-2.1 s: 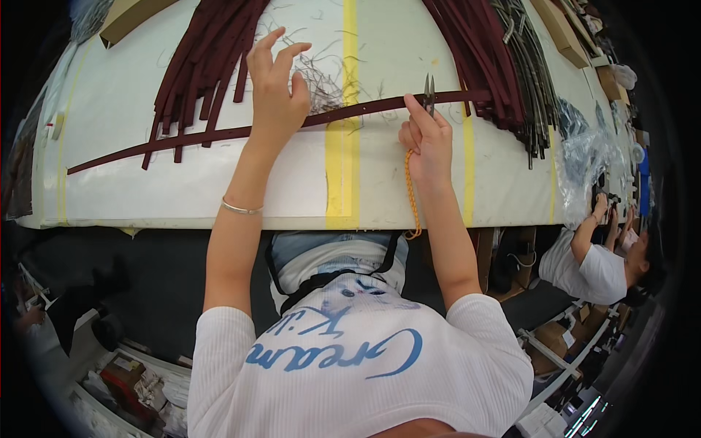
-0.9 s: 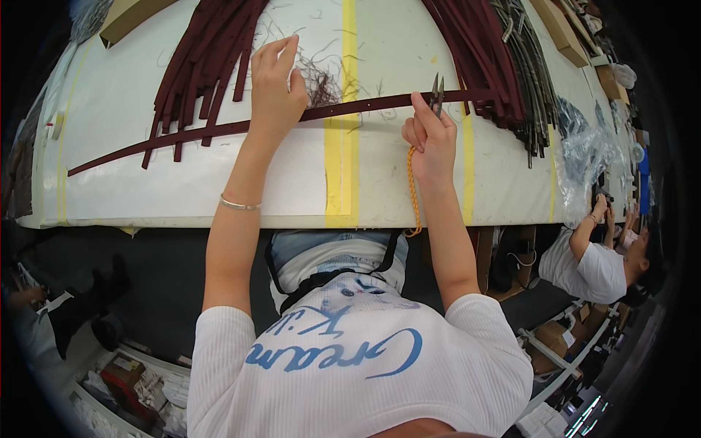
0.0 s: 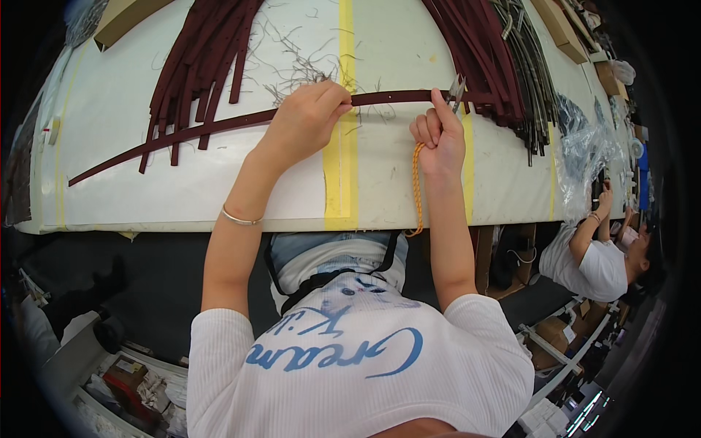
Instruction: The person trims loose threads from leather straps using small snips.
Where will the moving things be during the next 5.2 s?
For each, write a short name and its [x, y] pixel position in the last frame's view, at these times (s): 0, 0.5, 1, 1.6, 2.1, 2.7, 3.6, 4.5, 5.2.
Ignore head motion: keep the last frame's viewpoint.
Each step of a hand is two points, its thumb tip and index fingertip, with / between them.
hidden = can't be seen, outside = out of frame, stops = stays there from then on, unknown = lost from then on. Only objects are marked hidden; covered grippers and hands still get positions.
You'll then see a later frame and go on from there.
small metal snips with orange cord: [456, 96] [401, 107] [371, 115] [425, 96] [433, 96] [440, 97] [456, 97] [379, 114] [426, 96]
left hand: [346, 107]/[343, 102] [339, 93]/[340, 91] [340, 95]/[342, 93] [344, 95]/[344, 93] [303, 79]/[313, 62] [330, 97]/[330, 96] [339, 111]/[335, 99] [336, 96]/[332, 92] [343, 99]/[340, 98]
right hand: [437, 92]/[447, 127] [385, 106]/[392, 115] [360, 120]/[379, 131] [406, 93]/[424, 123] [413, 96]/[431, 127] [422, 96]/[435, 124] [437, 94]/[449, 130] [367, 117]/[385, 119] [403, 96]/[417, 126]

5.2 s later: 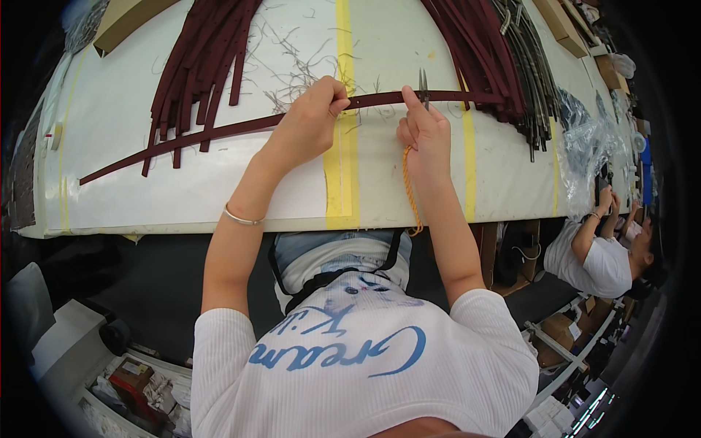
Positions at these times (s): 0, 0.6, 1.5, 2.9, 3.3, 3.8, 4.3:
burgundy leather strap: [318, 109] [322, 110] [325, 103] [325, 112] [329, 110] [330, 101] [330, 104]
small metal snips with orange cord: [424, 93] [441, 98] [423, 97] [434, 99] [440, 99] [456, 95] [452, 95]
left hand: [341, 99]/[338, 97] [296, 68]/[306, 59] [330, 103]/[332, 98] [315, 71]/[314, 65] [298, 81]/[306, 68] [325, 100]/[330, 97] [329, 92]/[328, 91]
right hand: [401, 93]/[415, 124] [418, 94]/[436, 131] [412, 96]/[414, 118] [411, 97]/[428, 132] [418, 95]/[434, 134] [434, 93]/[447, 129] [437, 89]/[444, 121]

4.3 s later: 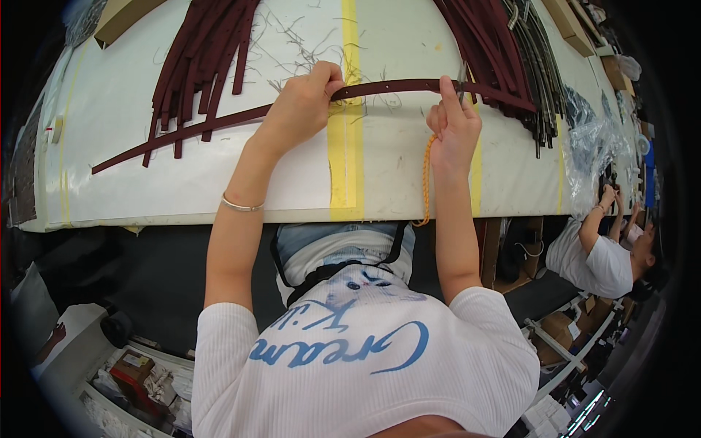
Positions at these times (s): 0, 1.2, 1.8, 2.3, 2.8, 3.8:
small metal snips with orange cord: [460, 88] [441, 93] [450, 91] [389, 107] [393, 104] [454, 93]
left hand: [336, 82]/[334, 81] [317, 60]/[317, 54] [348, 92]/[347, 89] [339, 84]/[339, 81] [336, 83]/[337, 80] [357, 104]/[362, 81]
right hand: [445, 82]/[452, 114] [415, 88]/[429, 123] [427, 87]/[440, 126] [372, 107]/[391, 110] [379, 101]/[393, 116] [431, 89]/[421, 85]

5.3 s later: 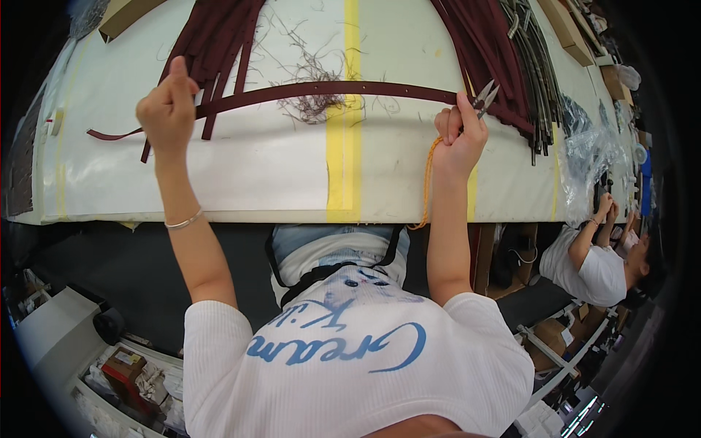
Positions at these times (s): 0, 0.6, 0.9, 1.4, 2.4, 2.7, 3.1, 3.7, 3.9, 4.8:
burgundy leather strap: [334, 88] [324, 89] [321, 98] [325, 99] [345, 96] [362, 107] [381, 100] [339, 86] [290, 84] [429, 81]
small metal snips with orange cord: [482, 100] [497, 102] [494, 100] [493, 100] [490, 97] [449, 109] [491, 110] [498, 104] [521, 110] [493, 157]
left hand: [181, 62]/[192, 90] [126, 120]/[115, 111] [288, 123]/[276, 100] [299, 116]/[293, 108] [331, 98]/[324, 50] [378, 117]/[373, 88] [345, 104]/[337, 103] [151, 137]/[138, 147] [109, 148]/[99, 161] [343, 177]/[355, 179]
right hand: [461, 95]/[468, 133] [478, 93]/[478, 131] [475, 94]/[476, 132] [476, 91]/[477, 132] [470, 93]/[472, 130] [430, 99]/[427, 120] [471, 98]/[456, 107] [483, 95]/[465, 89] [508, 99]/[490, 88] outside

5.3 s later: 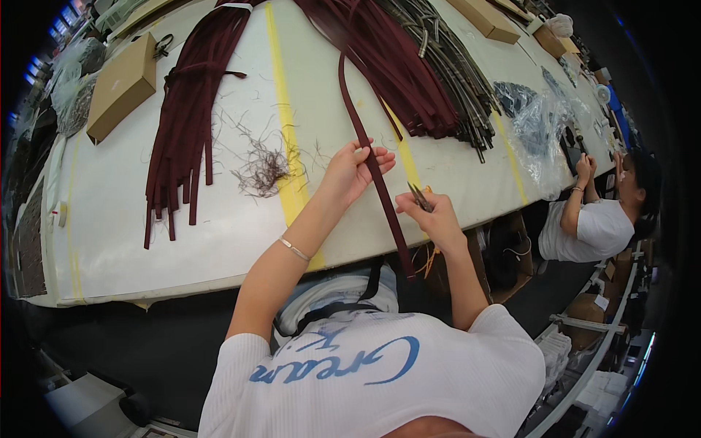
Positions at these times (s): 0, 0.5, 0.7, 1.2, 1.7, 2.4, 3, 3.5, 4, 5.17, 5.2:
burgundy leather strap: [343, 82] [324, 54] [322, 55] [309, 49] [282, 52] [297, 64] [287, 77] [288, 79] [284, 84] stops
small metal snips with orange cord: [422, 200] [447, 169] [453, 152] [442, 129] [383, 109] [397, 108] [384, 127] [384, 122] [382, 125] [390, 125] [392, 124]
left hand: [363, 144]/[372, 140] [379, 139]/[371, 125] [398, 147]/[389, 138] [242, 115]/[224, 110] [373, 154]/[374, 146] [358, 143]/[361, 135] [350, 145]/[354, 138] [353, 147]/[348, 137] [340, 135]/[342, 133] [358, 148]/[357, 141] [358, 147]/[356, 142]
right hand: [401, 195]/[398, 199] [429, 169]/[418, 177] [436, 151]/[425, 160] [427, 128]/[416, 137] [369, 114]/[361, 117] [380, 109]/[372, 124] [364, 144]/[365, 146] [364, 143]/[364, 144] [362, 145]/[362, 144] [367, 133]/[367, 135] [369, 130]/[369, 132]

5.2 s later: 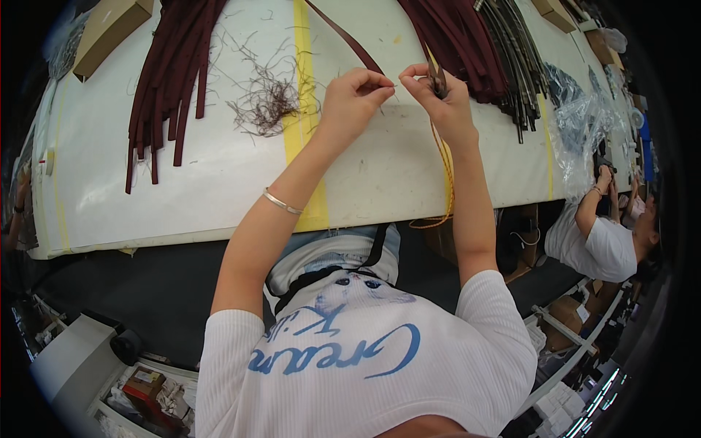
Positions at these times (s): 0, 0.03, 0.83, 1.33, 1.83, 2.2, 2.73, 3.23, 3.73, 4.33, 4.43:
burgundy leather strap: [313, 8] [314, 8] [307, 11] [311, 15] [315, 18] [312, 20] [316, 21] [318, 19] [321, 2] [334, 10] [333, 9]
small metal snips with orange cord: [436, 76] [439, 74] [406, 82] [409, 85] [412, 80] [404, 87] [401, 88] [393, 59] [392, 54] stops
left hand: [391, 93]/[389, 85] [390, 92]/[388, 85] [373, 67]/[374, 66] [373, 67]/[375, 66] [373, 66]/[376, 65] [369, 64]/[374, 64] [371, 66]/[374, 65] [380, 75]/[382, 74] [322, 60]/[312, 53] [339, 77]/[330, 78] [310, 64]/[299, 65]
right hand: [406, 79]/[405, 80] [409, 75]/[408, 77] [396, 87]/[407, 87] [396, 86]/[408, 88] [399, 82]/[410, 86] [391, 91]/[407, 91] [394, 92]/[407, 93] [383, 63]/[388, 76] [377, 62]/[390, 75] stops

